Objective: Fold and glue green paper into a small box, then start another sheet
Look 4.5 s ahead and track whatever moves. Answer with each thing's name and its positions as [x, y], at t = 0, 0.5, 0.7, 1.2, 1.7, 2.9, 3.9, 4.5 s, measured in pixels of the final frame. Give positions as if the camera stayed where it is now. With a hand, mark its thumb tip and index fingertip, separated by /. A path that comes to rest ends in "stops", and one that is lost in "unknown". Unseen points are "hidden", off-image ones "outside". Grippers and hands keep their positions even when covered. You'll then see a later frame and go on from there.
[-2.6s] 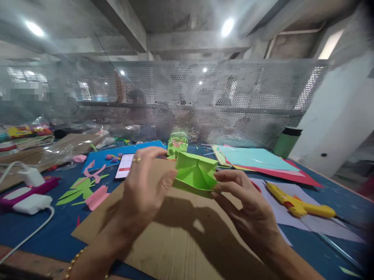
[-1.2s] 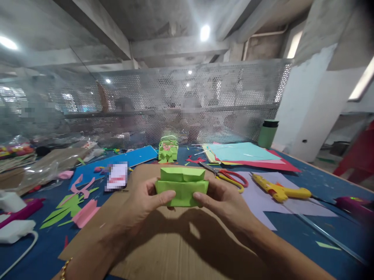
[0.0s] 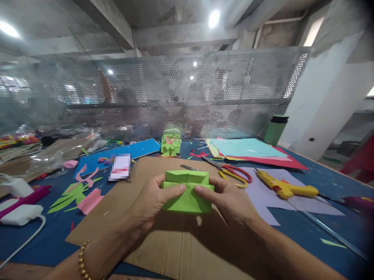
folded green paper box: [187, 192] [189, 195] [189, 195] [189, 197] [190, 202] [184, 192] [190, 208] [189, 206]
left hand: [191, 186]/[189, 179] [191, 188]/[188, 181] [191, 187]/[189, 181] [193, 189]/[192, 183] [184, 190]/[187, 183] [179, 184]/[181, 173] [188, 194]/[191, 208] [181, 192]/[183, 205]
right hand: [195, 187]/[190, 182] [193, 188]/[191, 187] [194, 187]/[191, 186] [195, 184]/[196, 186] [199, 189]/[192, 183] [203, 193]/[193, 170] [194, 198]/[199, 208] [195, 197]/[203, 206]

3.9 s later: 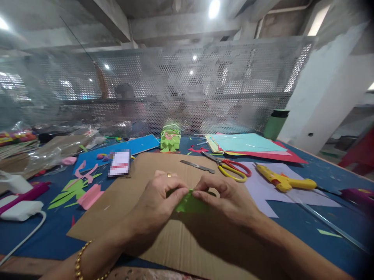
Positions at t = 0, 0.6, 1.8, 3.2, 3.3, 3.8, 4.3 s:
folded green paper box: [191, 202] [189, 200] [188, 197] [189, 195] [188, 195] [188, 199] [186, 199]
left hand: [188, 188]/[191, 202] [181, 187]/[183, 200] [184, 186]/[183, 198] [185, 179]/[182, 191] [184, 178]/[180, 191] [187, 182]/[182, 196] [186, 184]/[181, 198]
right hand: [194, 192]/[199, 202] [195, 191]/[203, 200] [196, 184]/[199, 199] [196, 183]/[201, 198] [196, 184]/[201, 199] [195, 186]/[201, 201] [191, 185]/[200, 202]

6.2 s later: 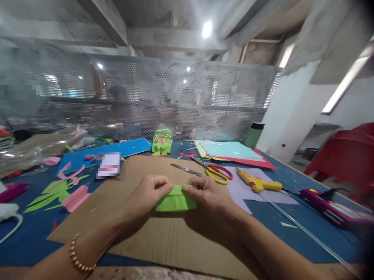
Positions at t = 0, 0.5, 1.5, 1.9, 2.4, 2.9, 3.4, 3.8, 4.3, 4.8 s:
folded green paper box: [176, 200] [177, 201] [177, 200] [177, 201] [178, 206] [178, 211] [183, 210] [177, 199] [177, 199] [174, 198]
left hand: [177, 186]/[170, 197] [178, 191]/[173, 200] [175, 189]/[170, 196] [173, 186]/[168, 199] [177, 191]/[170, 203] [176, 189]/[169, 205] [174, 190]/[171, 203] [171, 179]/[166, 193] [171, 180]/[165, 192] unknown
right hand: [182, 189]/[190, 198] [177, 190]/[187, 199] [183, 189]/[191, 197] [184, 190]/[195, 198] [179, 193]/[184, 201] [180, 192]/[186, 203] [180, 186]/[185, 202] [182, 182]/[189, 194] [183, 183]/[188, 194] [201, 165]/[199, 169]

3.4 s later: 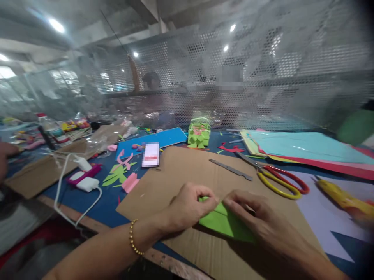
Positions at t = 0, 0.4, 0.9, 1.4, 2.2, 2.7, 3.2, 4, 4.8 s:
folded green paper box: [225, 221] [218, 207] [217, 205] [213, 202] [207, 198] stops
stack of colored paper sheets: [307, 150] [307, 150] [307, 150] [307, 150] [307, 150] [308, 149] [313, 148] [301, 148] [294, 143]
left hand: [216, 199]/[211, 212] [213, 188]/[207, 201] [212, 187]/[205, 198] unknown
right hand: [224, 198]/[229, 215] [228, 194]/[235, 208] [228, 193]/[234, 206] [256, 174]/[250, 176] [279, 164]/[284, 159] [276, 165]/[282, 162] [274, 165]/[279, 163] [285, 159]/[290, 160] [316, 150]/[321, 151]

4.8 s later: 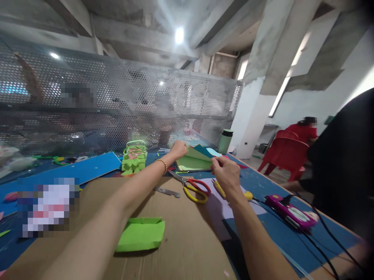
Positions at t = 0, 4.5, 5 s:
left hand: [189, 151]/[187, 147] [148, 207]/[167, 196] [181, 167]/[179, 166]
right hand: [209, 161]/[211, 160] [197, 170]/[195, 166] [201, 152]/[201, 151]

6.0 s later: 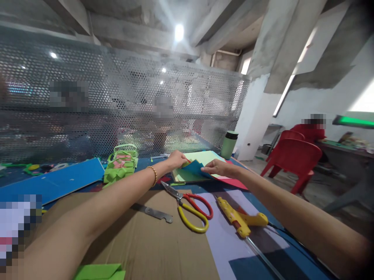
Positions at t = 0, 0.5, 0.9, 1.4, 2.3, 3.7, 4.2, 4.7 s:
long green paper piece: hidden hidden hidden [193, 175] [192, 178] [155, 137] [119, 171] outside
left hand: [190, 161]/[188, 158] [191, 157]/[188, 154] [192, 178]/[192, 174] [193, 173]/[192, 170] [195, 175]/[193, 171] [112, 107]/[104, 108] [65, 134]/[56, 137] outside/[15, 152]
right hand: [201, 171]/[200, 169] [197, 168]/[197, 166] [200, 162]/[201, 161] [200, 161]/[200, 159] [199, 163]/[200, 161] [206, 181]/[205, 174] [208, 185]/[207, 178] [198, 174]/[197, 167]

